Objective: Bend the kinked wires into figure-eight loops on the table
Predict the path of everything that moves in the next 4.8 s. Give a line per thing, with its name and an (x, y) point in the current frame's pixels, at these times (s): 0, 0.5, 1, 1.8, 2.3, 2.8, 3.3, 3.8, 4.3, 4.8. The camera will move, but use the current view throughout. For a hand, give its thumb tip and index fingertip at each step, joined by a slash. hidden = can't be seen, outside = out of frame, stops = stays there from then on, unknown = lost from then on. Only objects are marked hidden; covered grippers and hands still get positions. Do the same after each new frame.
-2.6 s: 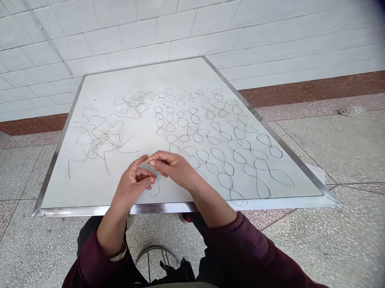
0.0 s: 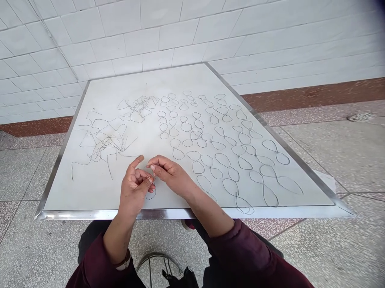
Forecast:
thin wire bent into a figure-eight: (151, 181) (151, 183) (149, 182) (144, 179) (142, 178) (145, 178) (144, 178) (145, 177) (139, 173) (140, 172)
left hand: (154, 176)/(143, 157) (156, 178)/(143, 157) (154, 179)/(144, 160) (145, 172)/(136, 158) (143, 171)/(134, 160) (145, 172)/(137, 160) (144, 170)/(137, 160) (142, 170)/(137, 160) (138, 168)/(133, 160) (139, 168)/(135, 160)
right hand: (152, 166)/(148, 169) (153, 172)/(150, 173) (150, 172)/(148, 175) (145, 175)/(146, 169) (147, 181)/(144, 176) (149, 178)/(145, 178) (146, 176)/(146, 175) (148, 174)/(148, 173) (142, 188)/(138, 175) (143, 182)/(138, 175)

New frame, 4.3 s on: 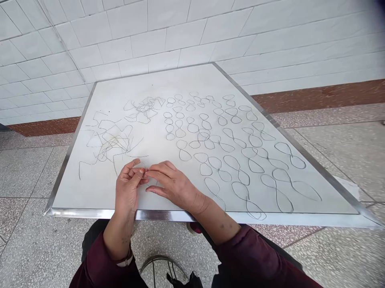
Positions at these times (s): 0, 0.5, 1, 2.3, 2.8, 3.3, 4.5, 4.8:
thin wire bent into a figure-eight: (146, 174) (146, 172) (150, 173) (155, 174) (153, 176) (156, 178) (154, 175) (153, 173)
left hand: (144, 168)/(139, 161) (146, 168)/(141, 160) (147, 169)/(143, 161) (153, 174)/(149, 160) (153, 175)/(149, 163) (155, 178)/(153, 166) (152, 175)/(147, 163) (149, 173)/(141, 161)
right hand: (148, 189)/(144, 176) (149, 182)/(144, 175) (156, 170)/(151, 174) (157, 169)/(157, 172) (154, 173)/(156, 176) (155, 173)/(159, 179) (160, 168)/(156, 173) (161, 165)/(156, 170)

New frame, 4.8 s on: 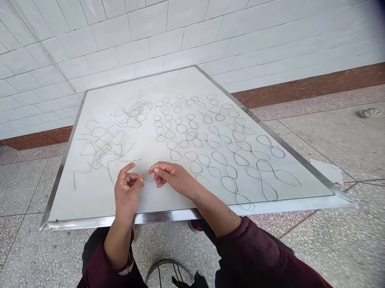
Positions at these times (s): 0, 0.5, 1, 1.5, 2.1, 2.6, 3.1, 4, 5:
thin wire bent into a figure-eight: (146, 176) (148, 171) (149, 173) (148, 166) (153, 154) stops
left hand: (142, 177)/(134, 165) (144, 174)/(139, 167) (143, 178)/(141, 168) (143, 172)/(145, 164) (152, 158)/(148, 144) (156, 154)/(152, 141) (148, 159)/(148, 150) (129, 241)/(133, 227) (125, 244)/(127, 231)
right hand: (153, 168)/(149, 173) (155, 163)/(156, 167) (156, 163)/(155, 166) (159, 167)/(154, 169) (161, 187)/(155, 191) (162, 187)/(155, 190) (158, 206)/(148, 207) (150, 165)/(160, 144) (139, 160)/(151, 141)

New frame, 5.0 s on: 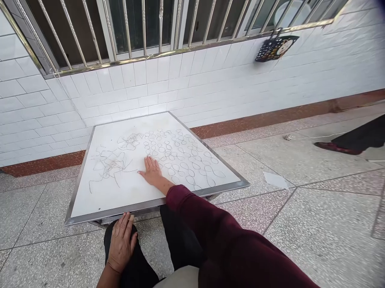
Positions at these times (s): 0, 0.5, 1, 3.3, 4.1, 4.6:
thin kinked wire: hidden hidden hidden (114, 164) (145, 199) (156, 228)
left hand: (131, 231)/(134, 216) (125, 213)/(126, 205) (115, 182)/(109, 174) (109, 168)/(115, 168) (144, 197)/(140, 187) (150, 225)/(147, 209)
right hand: (138, 170)/(146, 158) (155, 235)/(147, 235) (184, 228)/(179, 233) unknown

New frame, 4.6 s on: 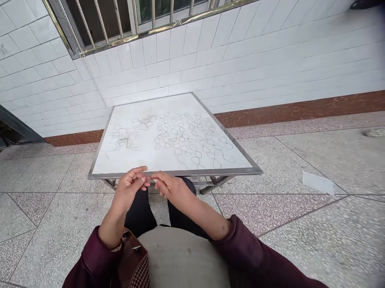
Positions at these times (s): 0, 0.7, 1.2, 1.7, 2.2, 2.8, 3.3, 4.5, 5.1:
thin kinked wire: (151, 181) (159, 177) (161, 188) (161, 185) (160, 196) (158, 198) (161, 192) (162, 182) (162, 183)
left hand: (145, 176)/(146, 168) (152, 182)/(155, 171) (158, 182)/(148, 162) (157, 178)/(141, 159) (155, 183)/(143, 163) (154, 183)/(147, 167) (160, 191)/(157, 170) (163, 189)/(158, 167) (164, 190)/(161, 173)
right hand: (155, 180)/(150, 181) (163, 178)/(162, 184) (163, 175)/(163, 185) (166, 176)/(160, 185) (168, 175)/(164, 183) (162, 186)/(163, 186) (163, 182)/(167, 185) (161, 177)/(161, 178) (165, 176)/(160, 179)

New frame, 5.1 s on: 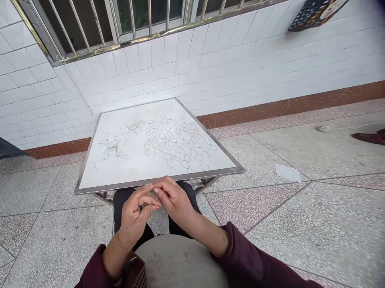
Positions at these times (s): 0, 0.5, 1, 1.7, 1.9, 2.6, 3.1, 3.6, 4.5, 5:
thin kinked wire: (153, 197) (148, 216) (151, 196) (150, 199) (151, 199) (156, 201) (159, 208) (162, 214) (156, 203) (158, 205)
left hand: (156, 205)/(151, 186) (155, 204)/(148, 186) (145, 193)/(135, 176) (156, 199)/(150, 181) (155, 199)/(146, 179) (156, 203)/(143, 179) (160, 208)/(147, 180) (161, 208)/(152, 184) (158, 203)/(151, 183) (160, 205)/(150, 184)
right hand: (156, 187)/(150, 191) (156, 187)/(150, 189) (156, 189)/(155, 191) (155, 196)/(151, 196) (154, 196)/(152, 195) (160, 191)/(151, 183) (161, 195)/(150, 196) (158, 202)/(155, 211) (158, 194)/(154, 196) (158, 193)/(155, 199)

